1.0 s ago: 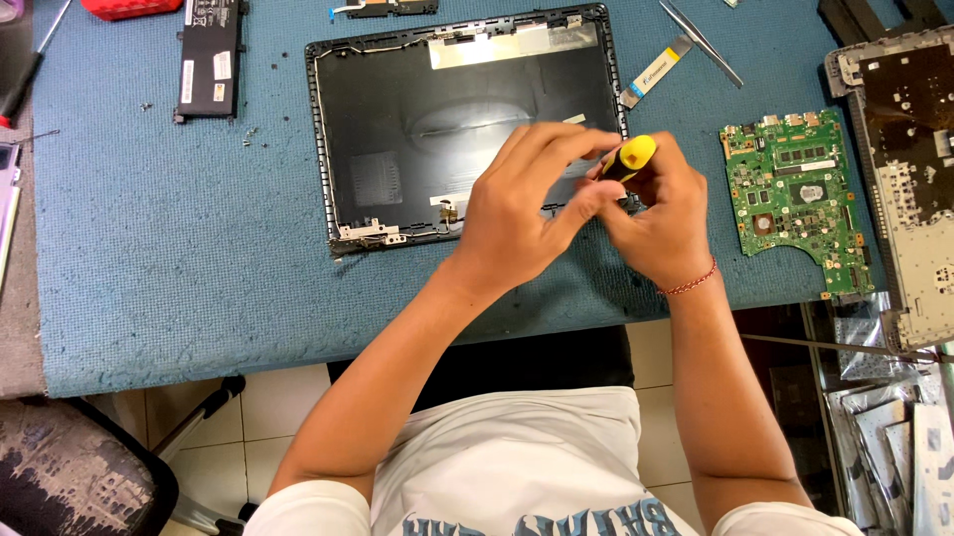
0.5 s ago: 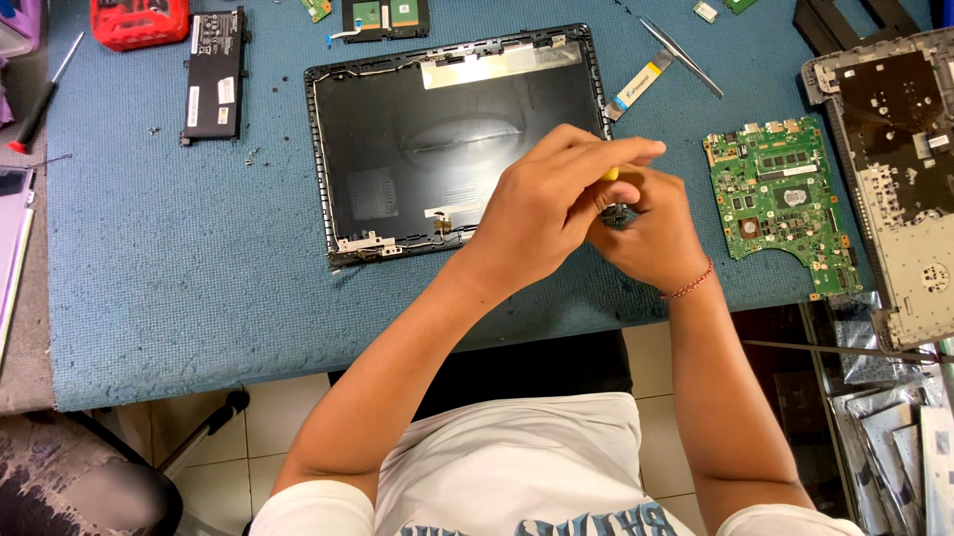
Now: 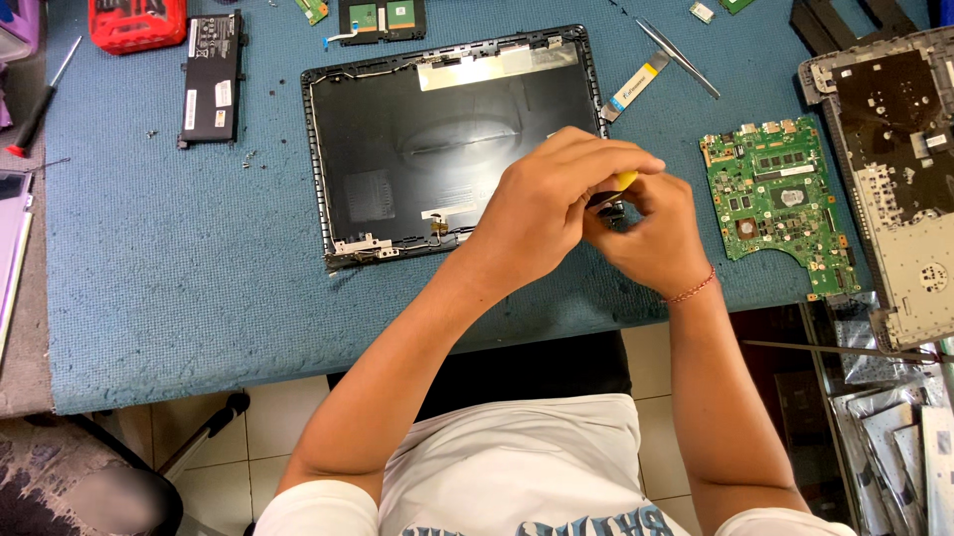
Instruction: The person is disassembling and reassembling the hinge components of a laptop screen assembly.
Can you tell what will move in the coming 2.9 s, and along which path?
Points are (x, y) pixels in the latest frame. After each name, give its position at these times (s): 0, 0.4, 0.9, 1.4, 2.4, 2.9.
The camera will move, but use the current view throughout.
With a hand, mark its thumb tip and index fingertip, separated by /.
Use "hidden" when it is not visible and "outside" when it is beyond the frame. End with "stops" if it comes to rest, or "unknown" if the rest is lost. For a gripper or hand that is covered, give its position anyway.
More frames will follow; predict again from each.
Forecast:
yellow and black screwdriver: (613, 188) (603, 183) (590, 176) (591, 178) (599, 177) (599, 179)
left hand: (609, 170)/(654, 170) (628, 183)/(650, 179) (605, 171)/(618, 155) (600, 159)/(618, 142) (617, 181)/(627, 121) (624, 203)/(632, 121)
right hand: (584, 206)/(599, 200) (582, 202)/(592, 178) (568, 208)/(575, 191) (567, 202)/(586, 184) (576, 201)/(607, 205) (590, 197)/(608, 195)

